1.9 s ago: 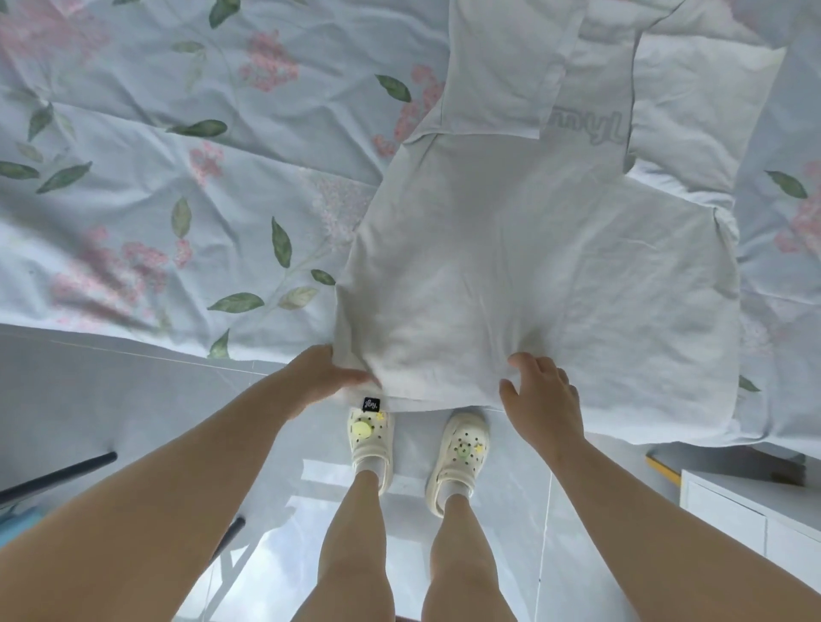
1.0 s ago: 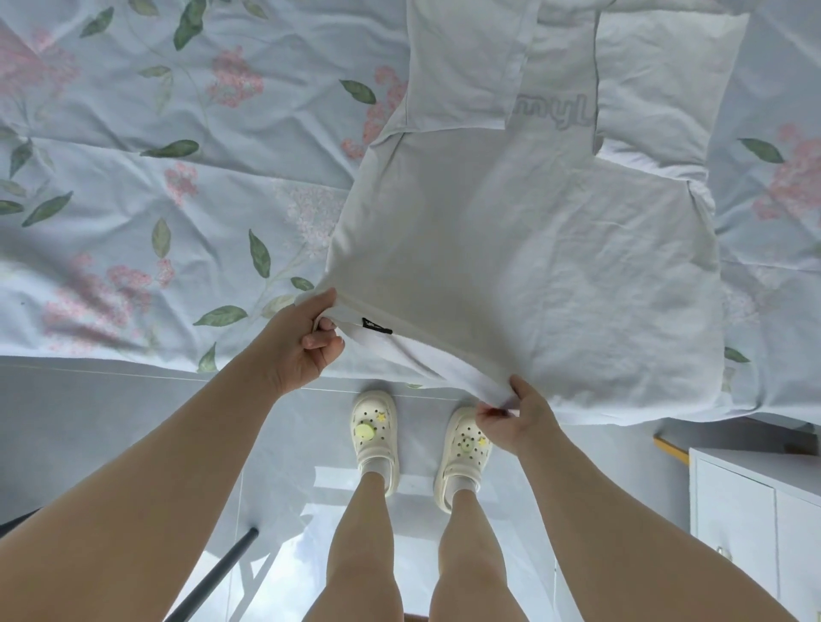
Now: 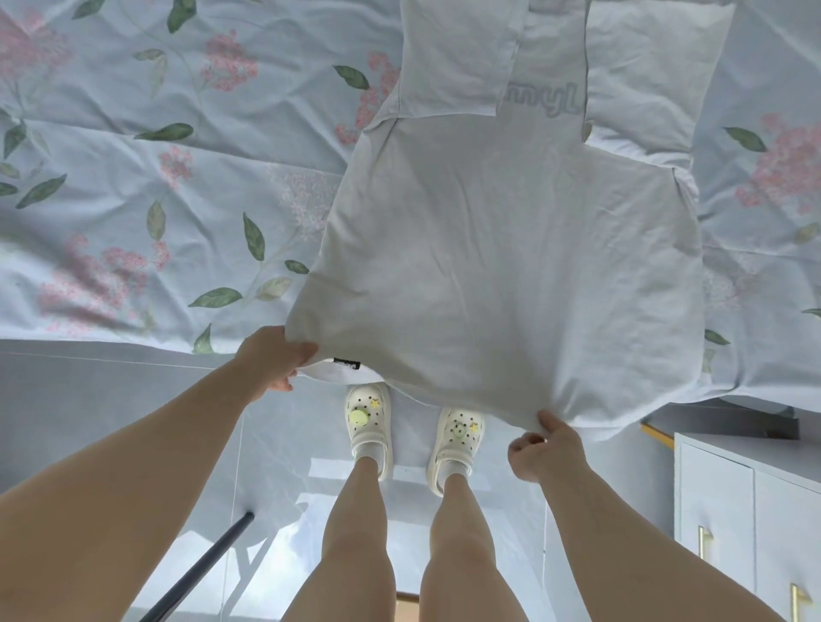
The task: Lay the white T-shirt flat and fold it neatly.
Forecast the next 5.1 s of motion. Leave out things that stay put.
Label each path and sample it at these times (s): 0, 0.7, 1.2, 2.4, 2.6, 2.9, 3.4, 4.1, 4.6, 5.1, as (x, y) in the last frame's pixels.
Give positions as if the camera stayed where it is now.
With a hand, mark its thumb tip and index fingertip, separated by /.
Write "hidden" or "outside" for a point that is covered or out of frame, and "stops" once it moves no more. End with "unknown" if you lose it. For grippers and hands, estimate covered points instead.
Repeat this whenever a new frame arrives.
white T-shirt: (526, 199) (533, 183) (513, 163) (588, 142) (613, 156) (614, 167) (610, 181) (637, 191) (624, 196) (629, 206)
left hand: (313, 344)/(302, 343) (350, 311)/(342, 294) (359, 191)/(339, 177) (562, 159)/(567, 106) (675, 171)/(686, 123) (663, 243)/(645, 214) (563, 288)/(548, 274) (584, 365)/(596, 372) (525, 344)/(495, 330) (537, 361)/(521, 353)
right hand: (525, 403)/(540, 417) (528, 345)/(532, 327) (449, 141)/(453, 128) outside outside (684, 80)/(685, 79) (652, 244)/(653, 236) (661, 349)/(665, 347) (672, 366)/(688, 360) (668, 363)/(672, 351)

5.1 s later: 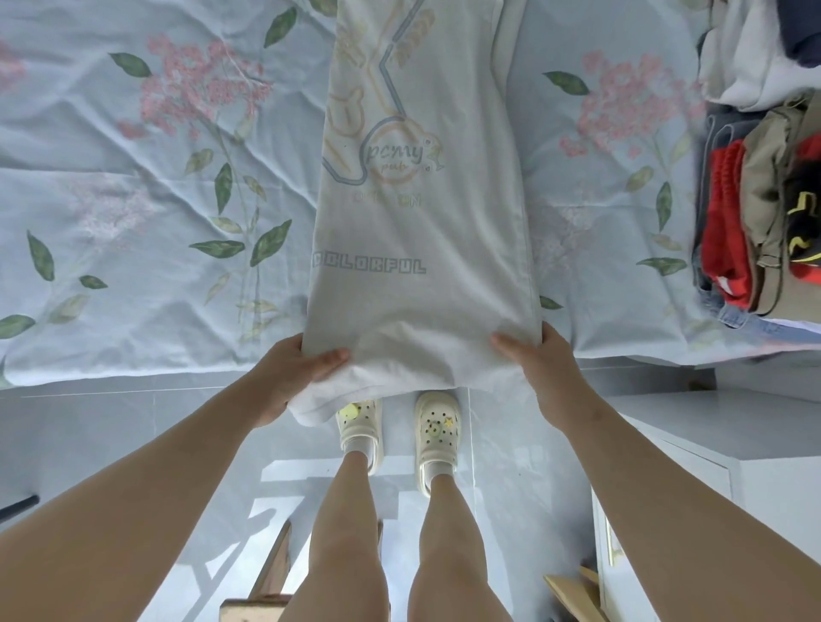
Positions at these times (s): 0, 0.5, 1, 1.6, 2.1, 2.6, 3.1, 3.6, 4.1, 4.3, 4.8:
white T-shirt: (421, 173) (418, 186) (424, 159) (421, 14) outside (448, 19) (435, 98) (434, 114) (430, 95) (429, 98) (434, 45)
left hand: (348, 353)/(342, 345) (327, 367)/(320, 353) (284, 312)/(278, 329) outside (367, 75)/(321, 52) (350, 131)/(327, 110) (352, 102)/(323, 93) outside outside (369, 40)/(338, 66) outside/(350, 3)
right hand: (488, 337)/(499, 323) (513, 361)/(518, 360) (541, 300)/(514, 306) outside (449, 129)/(458, 66) (481, 122)/(455, 120) (489, 107)/(484, 107) outside/(533, 5) outside (502, 62)/(513, 82) (513, 21)/(503, 23)

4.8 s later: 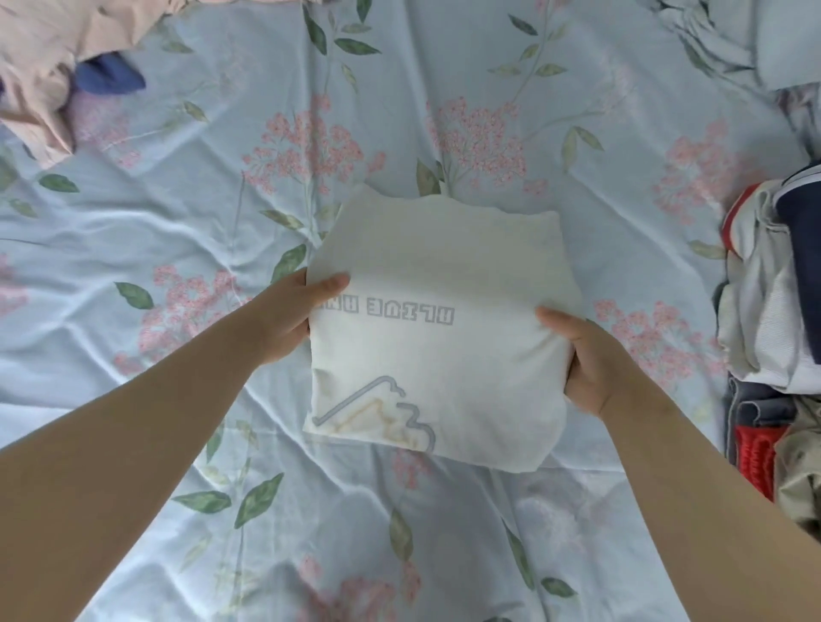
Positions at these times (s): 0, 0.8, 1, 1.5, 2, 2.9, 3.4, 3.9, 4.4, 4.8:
white T-shirt: (443, 323) (419, 421) (419, 418) (417, 414) (460, 523) outside outside outside stops
left hand: (352, 281)/(358, 271) (323, 440)/(315, 451) (316, 407)/(312, 405) (342, 392)/(326, 393) (303, 410)/(295, 417) outside outside outside outside (626, 288)/(641, 170)
right hand: (525, 313)/(514, 300) (504, 462)/(506, 453) (505, 434)/(512, 426) (504, 412)/(509, 412) (675, 526)/(673, 527) outside outside outside outside (723, 344)/(752, 225)

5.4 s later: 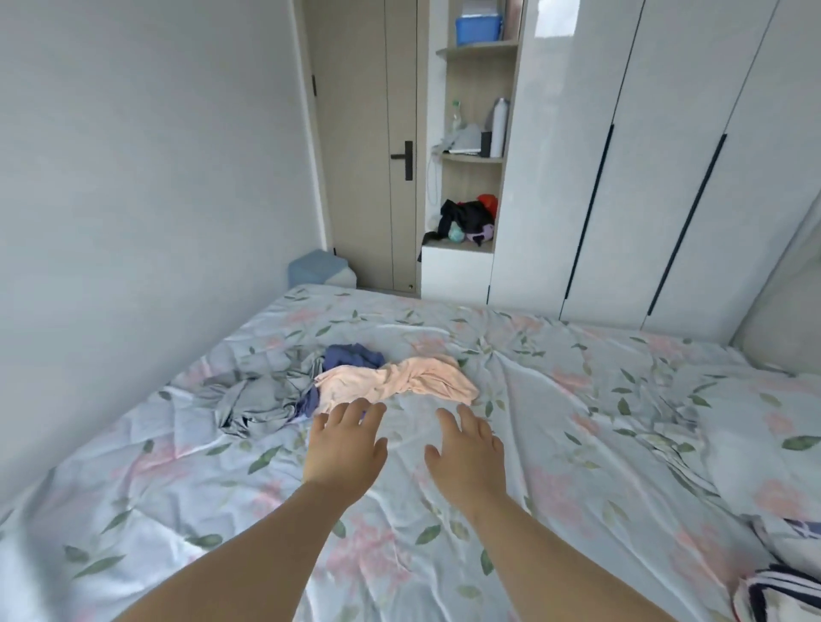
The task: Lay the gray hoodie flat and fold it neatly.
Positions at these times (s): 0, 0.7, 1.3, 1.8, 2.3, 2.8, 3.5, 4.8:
gray hoodie: (263, 398) (263, 398) (263, 398) (260, 385) (234, 374) (250, 417) (321, 407) (347, 478)
left hand: (383, 430)/(382, 397) (241, 428)/(249, 412) (255, 441)/(257, 430) (243, 410)/(232, 407) (208, 318)/(189, 309) (206, 287)/(198, 282) (321, 444)/(316, 422) (342, 393)/(340, 401)
right hand: (427, 437)/(437, 401) (274, 432)/(291, 414) (279, 449)/(293, 440) (271, 450)/(287, 439) (234, 394)/(258, 366) (259, 383)/(241, 384) (375, 287)/(352, 278) (348, 349)/(346, 350)

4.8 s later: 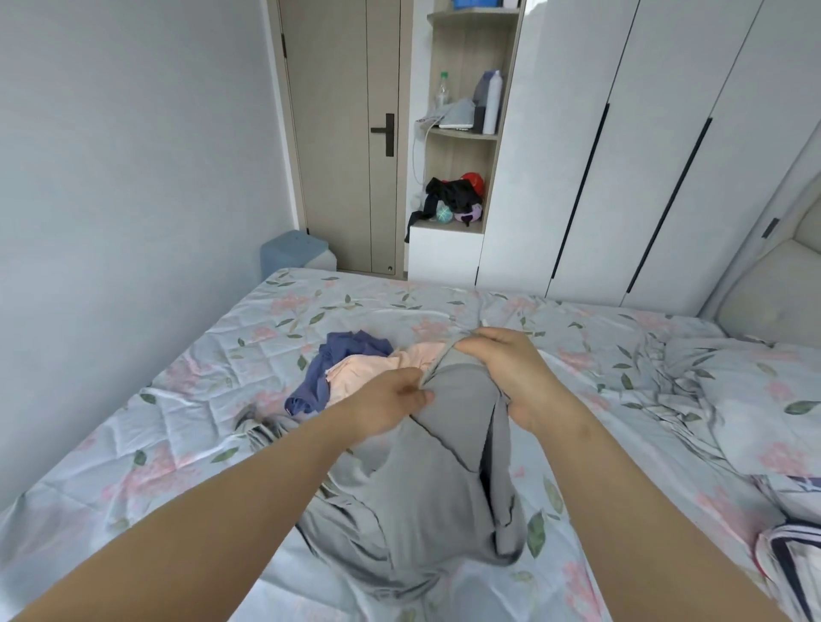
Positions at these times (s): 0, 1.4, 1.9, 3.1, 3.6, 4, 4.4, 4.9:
gray hoodie: (417, 481) (382, 469) (367, 474) (423, 450) (415, 509) (393, 459) (350, 552) outside
left hand: (429, 393)/(424, 401) (369, 313)/(375, 319) (356, 290)/(363, 298) (370, 394)/(370, 394) (362, 390)/(369, 361) (315, 266)/(322, 220) (130, 124)/outside (311, 291)/(313, 235)
right hand: (453, 346)/(452, 347) (443, 435)/(454, 448) (401, 465)/(392, 468) (495, 344)/(462, 352) (470, 380)/(452, 377) (528, 235)/(522, 230) outside (696, 271)/(680, 251)

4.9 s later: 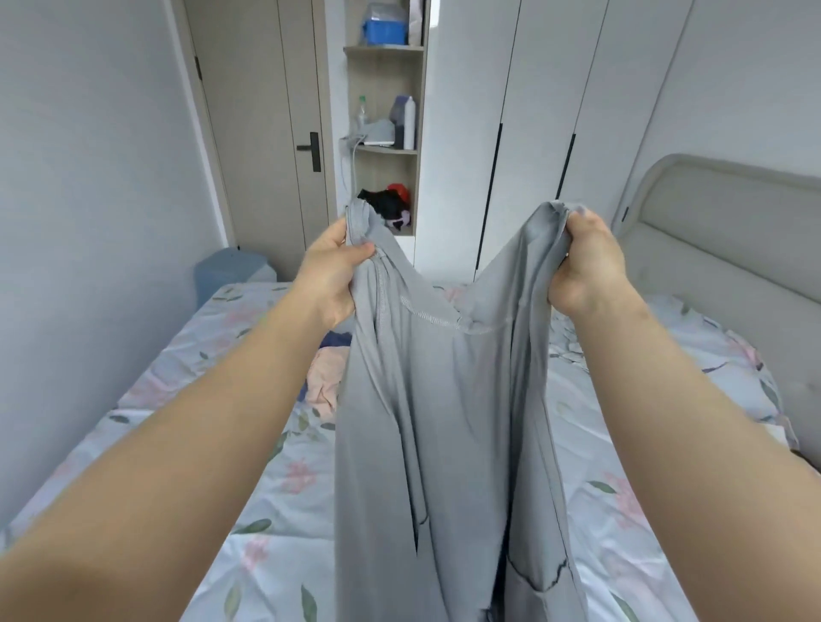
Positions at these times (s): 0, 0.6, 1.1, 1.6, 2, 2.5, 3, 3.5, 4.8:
gray hoodie: (455, 449) (435, 429) (421, 487) (417, 476) (418, 480) (422, 492) (424, 494) (419, 431) (411, 453)
left hand: (372, 248)/(375, 215) (385, 363)/(380, 338) (378, 422)/(380, 450) (381, 407)/(377, 413) (380, 411)/(376, 435) (401, 435)/(398, 451) (395, 442)/(384, 434) (382, 376)/(373, 380) (381, 421)/(367, 409)
right hand: (564, 215)/(556, 206) (481, 340)/(473, 335) (454, 435)/(452, 450) (447, 413)/(447, 412) (435, 428)/(440, 442) (436, 438)/(440, 437) (449, 437)/(449, 428) (443, 376)/(442, 376) (418, 424)/(419, 408)

